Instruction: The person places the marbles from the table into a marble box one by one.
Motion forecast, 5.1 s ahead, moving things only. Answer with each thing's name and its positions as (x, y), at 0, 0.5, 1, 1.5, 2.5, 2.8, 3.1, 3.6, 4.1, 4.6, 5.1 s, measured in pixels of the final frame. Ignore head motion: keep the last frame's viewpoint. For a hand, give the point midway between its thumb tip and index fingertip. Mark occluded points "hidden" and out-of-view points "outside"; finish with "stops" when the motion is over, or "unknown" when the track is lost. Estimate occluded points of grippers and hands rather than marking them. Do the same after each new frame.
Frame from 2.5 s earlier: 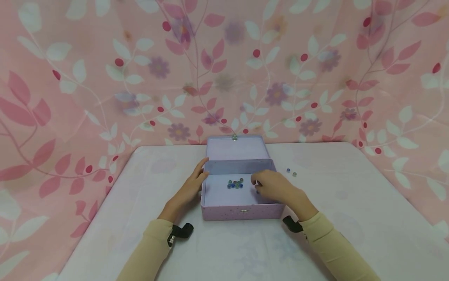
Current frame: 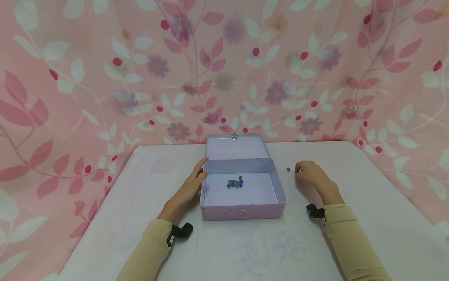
green glass marble: (296, 173) (295, 173) (289, 167) (279, 166) (258, 184) (256, 188) (254, 191) (256, 191) (248, 189) stops
right hand: (297, 174) (295, 174) (286, 168) (278, 168) (257, 188) (255, 192) (254, 194) (256, 194) (253, 182) (265, 168) (274, 161)

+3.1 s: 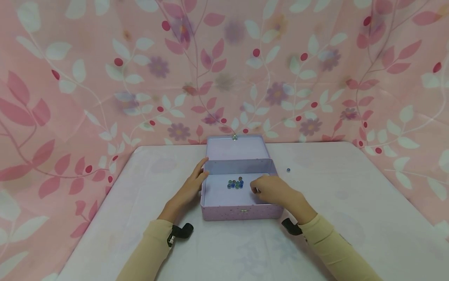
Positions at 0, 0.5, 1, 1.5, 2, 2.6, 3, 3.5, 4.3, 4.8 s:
green glass marble: (255, 190) (255, 191) (244, 185) stops
blue glass marble: (288, 170) (288, 170) (288, 170) (288, 170) (288, 170) (288, 170) (288, 170) (289, 170) (288, 171) (280, 168)
right hand: (255, 195) (256, 195) (254, 182) (265, 168) (275, 161) (288, 164) (288, 168) (289, 173) (288, 174) (278, 172)

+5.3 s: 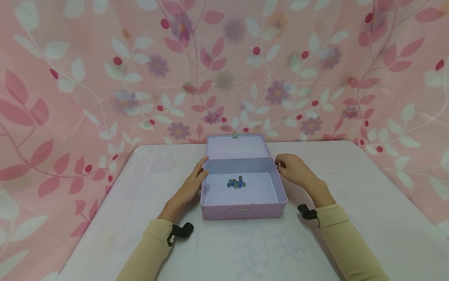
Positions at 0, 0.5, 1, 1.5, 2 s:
blue glass marble: (279, 165) (276, 161) (262, 169) (255, 186) (254, 187)
right hand: (277, 167) (274, 162) (260, 173) (256, 190) (254, 190)

